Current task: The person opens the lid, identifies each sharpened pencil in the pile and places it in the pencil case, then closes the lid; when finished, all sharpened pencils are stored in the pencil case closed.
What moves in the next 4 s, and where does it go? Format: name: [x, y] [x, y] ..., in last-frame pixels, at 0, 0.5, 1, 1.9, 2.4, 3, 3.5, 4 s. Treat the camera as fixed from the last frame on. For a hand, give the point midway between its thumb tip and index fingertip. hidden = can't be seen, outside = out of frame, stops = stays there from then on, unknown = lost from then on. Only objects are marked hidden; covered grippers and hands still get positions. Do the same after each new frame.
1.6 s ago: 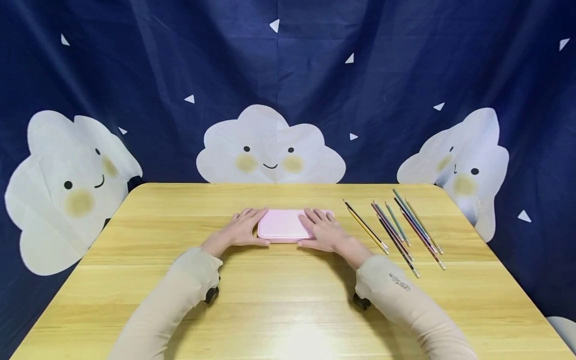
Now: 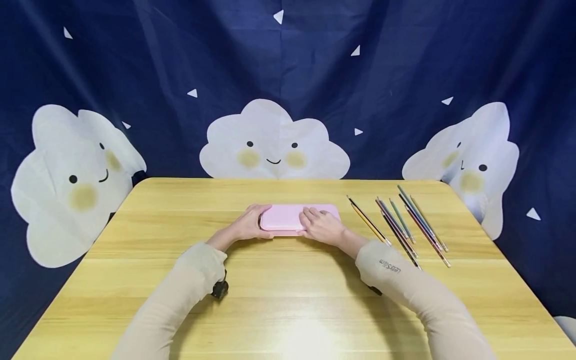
yellow pencil: [372, 227] hidden hidden hidden [370, 224] [368, 223] [321, 214] [301, 221]
right hand: [298, 223] [338, 199] [329, 204] [349, 221] [366, 227] [369, 223] [323, 216] [304, 222]

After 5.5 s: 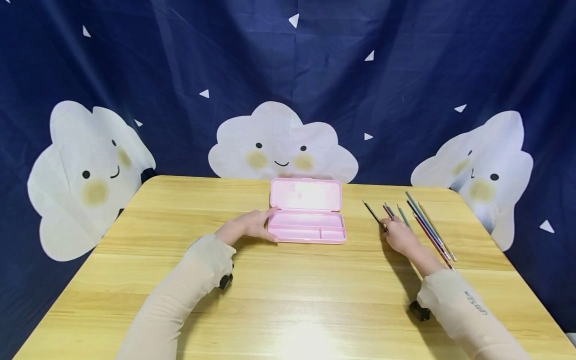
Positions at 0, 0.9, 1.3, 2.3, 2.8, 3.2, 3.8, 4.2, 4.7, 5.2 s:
black pencil: [385, 226] [371, 216] [347, 215] [308, 225] stops
dark blue pencil: hidden hidden hidden hidden hidden hidden [410, 250] [408, 249] [394, 234] [355, 222]
right hand: [382, 228] [371, 216] [347, 217] [312, 225] [349, 218] [383, 226] [406, 249] [407, 249] [390, 231] [355, 223]

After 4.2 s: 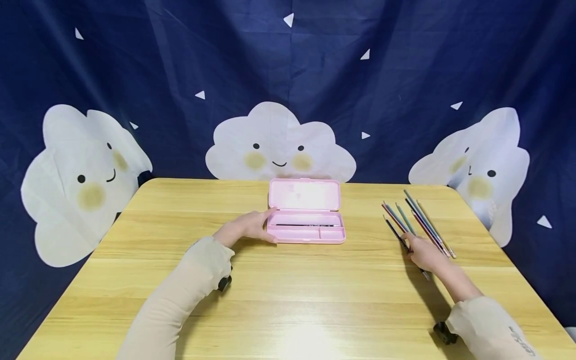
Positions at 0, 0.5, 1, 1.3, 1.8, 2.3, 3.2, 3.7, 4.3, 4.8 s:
dark blue pencil: [407, 247] [392, 233] [354, 221] [332, 220] [310, 221] stops
light blue pencil: [404, 230] [404, 230] [404, 230] [404, 230] [404, 230] [404, 230] [404, 230] [404, 230] [406, 231] [388, 221]
right hand: [406, 247] [389, 229] [354, 222] [333, 221] [312, 224] [312, 223] [370, 219] [397, 223] [404, 228] [384, 220]

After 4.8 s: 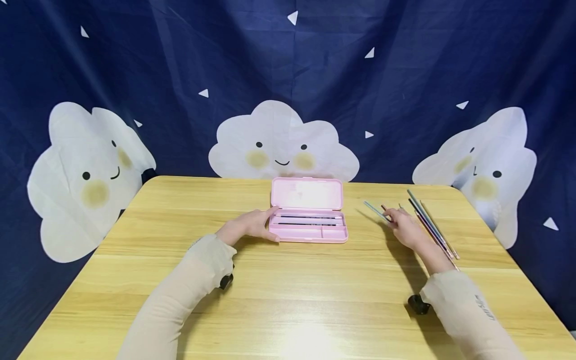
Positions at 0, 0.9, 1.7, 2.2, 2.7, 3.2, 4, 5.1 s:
light blue pencil: [391, 221] [321, 218] [314, 221] stops
teal green pencil: [412, 225] [412, 225] [412, 225] [412, 225] [412, 225] [414, 227] [413, 224] [337, 216]
right hand: [387, 220] [326, 219] [325, 220] [344, 218] [380, 223] [407, 224] [413, 225] [338, 217]

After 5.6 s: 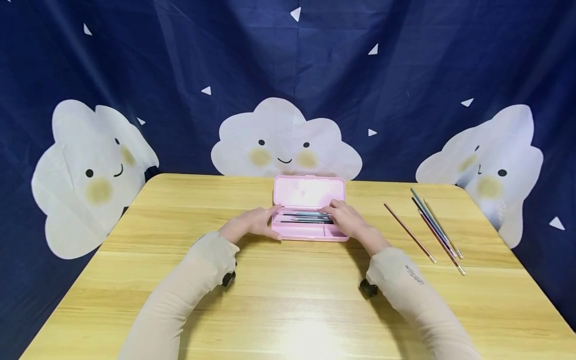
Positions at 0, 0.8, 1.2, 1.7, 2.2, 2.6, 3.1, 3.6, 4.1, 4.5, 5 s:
red pencil: [441, 242] [441, 242] [441, 242] [441, 242] [441, 241] [441, 241] [436, 237] [419, 229] [366, 216] [335, 212] [317, 209]
right hand: [323, 216] [340, 214] [359, 215] [389, 214] [422, 217] [429, 222] [428, 230] [403, 216] [350, 212] [319, 210] [302, 209]

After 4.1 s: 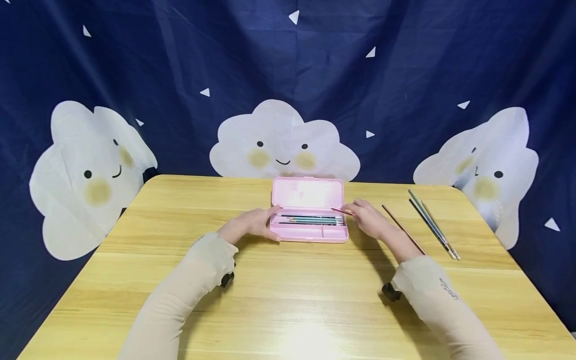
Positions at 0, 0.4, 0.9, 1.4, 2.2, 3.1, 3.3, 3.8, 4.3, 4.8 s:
red pencil: [364, 217] [333, 213] [315, 210] [316, 212] [310, 214] stops
yellow pencil: [440, 229] [440, 229] [440, 229] [440, 229] [440, 229] hidden hidden [440, 229] [436, 222] [375, 214]
right hand: [348, 213] [317, 211] [300, 211] [307, 213] [314, 211] [407, 221] [423, 222] [445, 231] [441, 226] [383, 218]

